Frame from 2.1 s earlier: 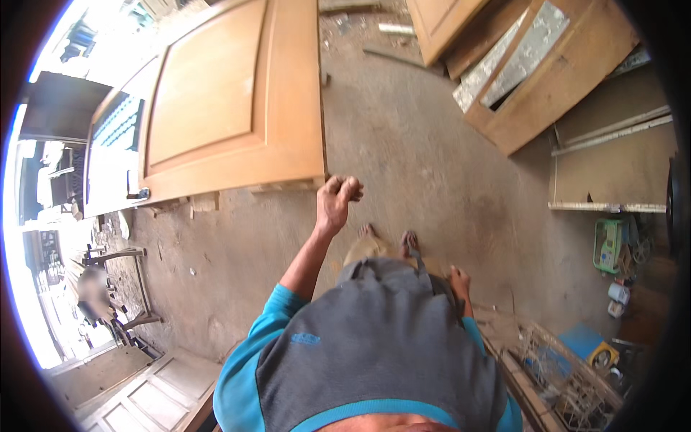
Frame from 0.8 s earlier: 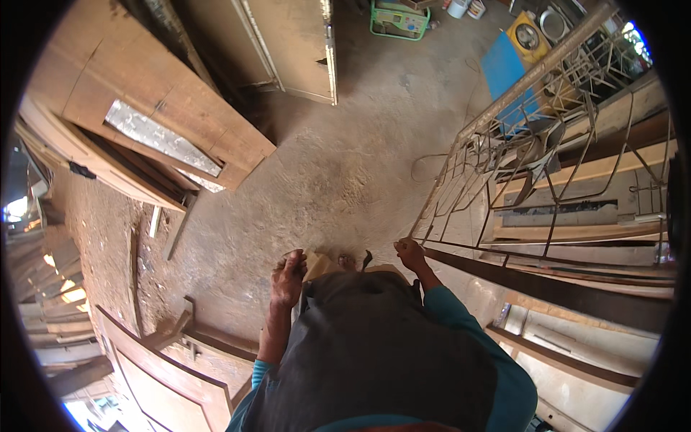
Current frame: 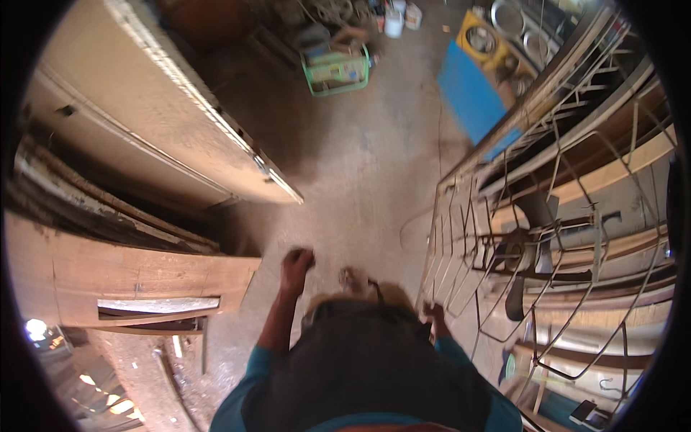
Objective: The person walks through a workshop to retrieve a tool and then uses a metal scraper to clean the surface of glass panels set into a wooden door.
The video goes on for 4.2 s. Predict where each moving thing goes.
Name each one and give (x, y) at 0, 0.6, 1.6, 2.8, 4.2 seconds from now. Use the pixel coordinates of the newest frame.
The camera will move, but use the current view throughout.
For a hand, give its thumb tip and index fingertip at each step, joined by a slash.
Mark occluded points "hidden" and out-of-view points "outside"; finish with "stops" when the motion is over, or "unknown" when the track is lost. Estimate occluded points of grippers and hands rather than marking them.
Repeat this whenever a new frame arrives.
left hand: (310, 251)/(311, 253) (292, 192)/(288, 192) (357, 27)/(352, 31) (342, 5)/(341, 9) outside
right hand: (422, 300)/(423, 302) (394, 209)/(396, 213) (420, 63)/(424, 74) outside (372, 10)/(373, 10)

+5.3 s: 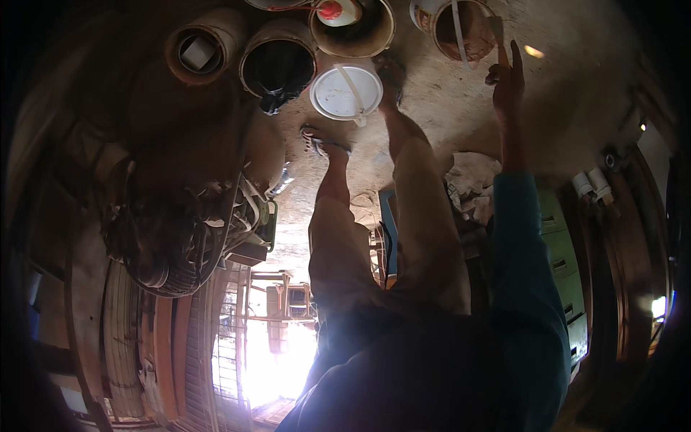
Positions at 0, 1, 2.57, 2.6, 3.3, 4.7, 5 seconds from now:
yellow-handled putty knife: hidden hidden (332, 359) (333, 360) (334, 359) (313, 344) (315, 334)
dark-handled wide metal scraper: (501, 49) (483, 46) (344, 380) (346, 380) (328, 374) (301, 360) (298, 349)
left hand: (316, 312)/(319, 313) (344, 306)/(345, 306) (331, 364)/(334, 356) (333, 365)/(335, 357) (334, 363)/(332, 357) (311, 346)/(308, 342) (314, 335)/(310, 332)
right hand: (500, 63)/(500, 48) (473, 60)/(483, 51) (364, 377)/(342, 388) (364, 377)/(342, 387) (343, 372)/(331, 377) (301, 362)/(300, 359) (296, 352)/(294, 348)

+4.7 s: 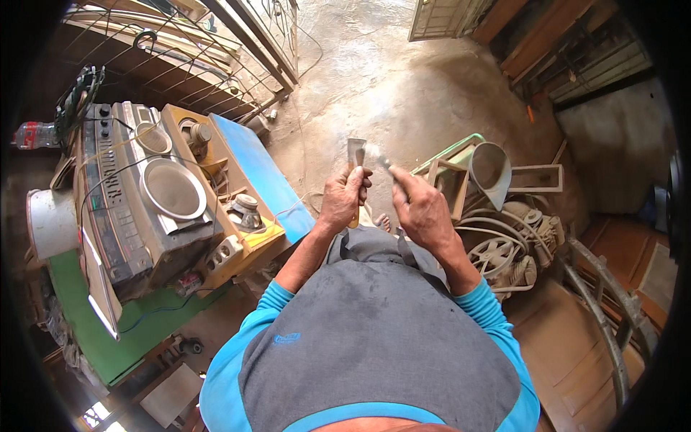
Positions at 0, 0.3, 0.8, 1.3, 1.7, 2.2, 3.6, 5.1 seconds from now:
yellow-handled putty knife: (356, 173) (344, 141) (343, 96) (337, 9) outside outside outside outside
dark-handled wide metal scraper: (389, 168) (383, 129) (351, 65) (346, 10) outside outside outside outside
left hand: (361, 170)/(370, 174) (345, 138)/(354, 138) (342, 103)/(351, 109) (340, 20)/(345, 15) outside outside outside outside
right hand: (394, 188)/(391, 167) (390, 140)/(391, 124) (349, 70)/(354, 56) (349, 13)/(343, 6) outside outside outside outside

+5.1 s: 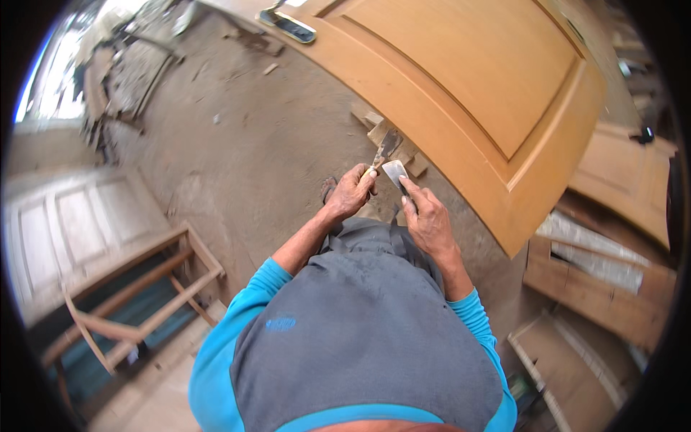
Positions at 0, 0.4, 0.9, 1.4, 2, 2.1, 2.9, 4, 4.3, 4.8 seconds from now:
yellow-handled putty knife: (379, 159) (391, 163) (393, 160) (395, 161) (393, 165) (392, 166) (382, 154) (371, 153) (373, 154) (377, 152)
dark-handled wide metal scraper: (403, 185) (394, 187) (393, 178) (391, 178) (406, 159) (403, 157) (421, 174) (391, 156) (391, 156) (415, 158)
left hand: (375, 172)/(377, 176) (383, 179)/(378, 183) (384, 175)/(378, 179) (384, 175)/(379, 177) (385, 177)/(377, 182) (385, 177)/(377, 183) (374, 162)/(370, 160) (370, 161)/(366, 161) stops
right hand: (404, 199)/(403, 174) (391, 200)/(397, 179) (389, 190)/(396, 174) (388, 188)/(394, 175) (404, 171)/(412, 165) (401, 164)/(408, 155) (416, 185)/(419, 181) (389, 156)/(409, 161) (397, 157)/(410, 164) (419, 157)/(428, 165)

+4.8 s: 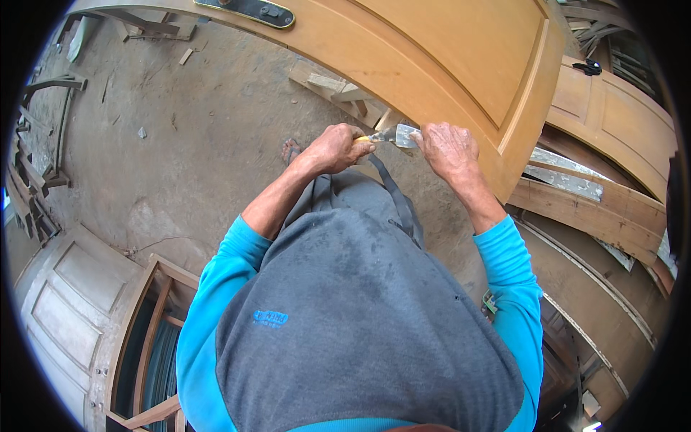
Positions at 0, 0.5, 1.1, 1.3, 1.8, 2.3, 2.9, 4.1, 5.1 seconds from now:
dark-handled wide metal scraper: (416, 138) (395, 142) (417, 155) (419, 166) (385, 167) (423, 177) (426, 145) (407, 149) (416, 138)
left hand: (372, 149)/(362, 152) (368, 150)/(358, 152) (358, 145)/(355, 139) (363, 157)/(355, 150) (372, 158)/(359, 156) (373, 155)/(361, 151) (368, 143)/(361, 131) stops
right hand: (421, 138)/(429, 142) (394, 138)/(413, 140) (410, 160)/(424, 133) (414, 171)/(432, 144) (382, 179)/(388, 157) (421, 182)/(429, 161) (435, 144)/(438, 142) (415, 148)/(423, 149) (420, 145)/(429, 146)

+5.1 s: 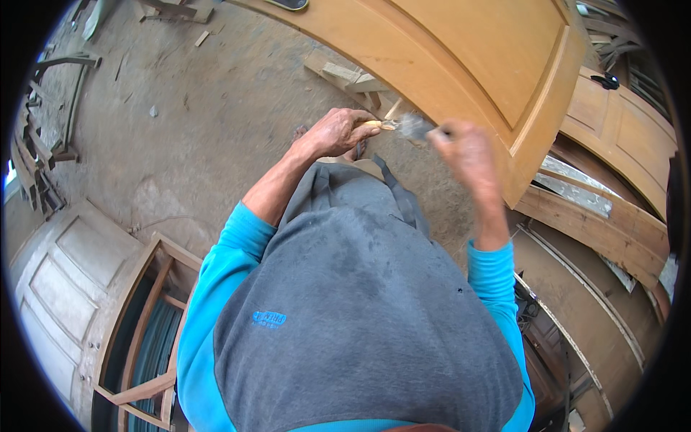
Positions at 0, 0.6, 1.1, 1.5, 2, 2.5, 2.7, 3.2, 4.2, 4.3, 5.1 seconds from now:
dark-handled wide metal scraper: (425, 131) (403, 139) (425, 134) (415, 136) (408, 136) (413, 133) (403, 141) (405, 142) (433, 132) (436, 135) (442, 152)
right hand: (429, 138)/(438, 141) (415, 143)/(424, 147) (431, 137)/(439, 142) (420, 141)/(432, 145) (412, 139)/(425, 144) (415, 137)/(428, 143) (410, 145)/(424, 151) (419, 140)/(429, 143) (426, 139)/(438, 145) (431, 139)/(442, 144) (437, 153)/(444, 159)

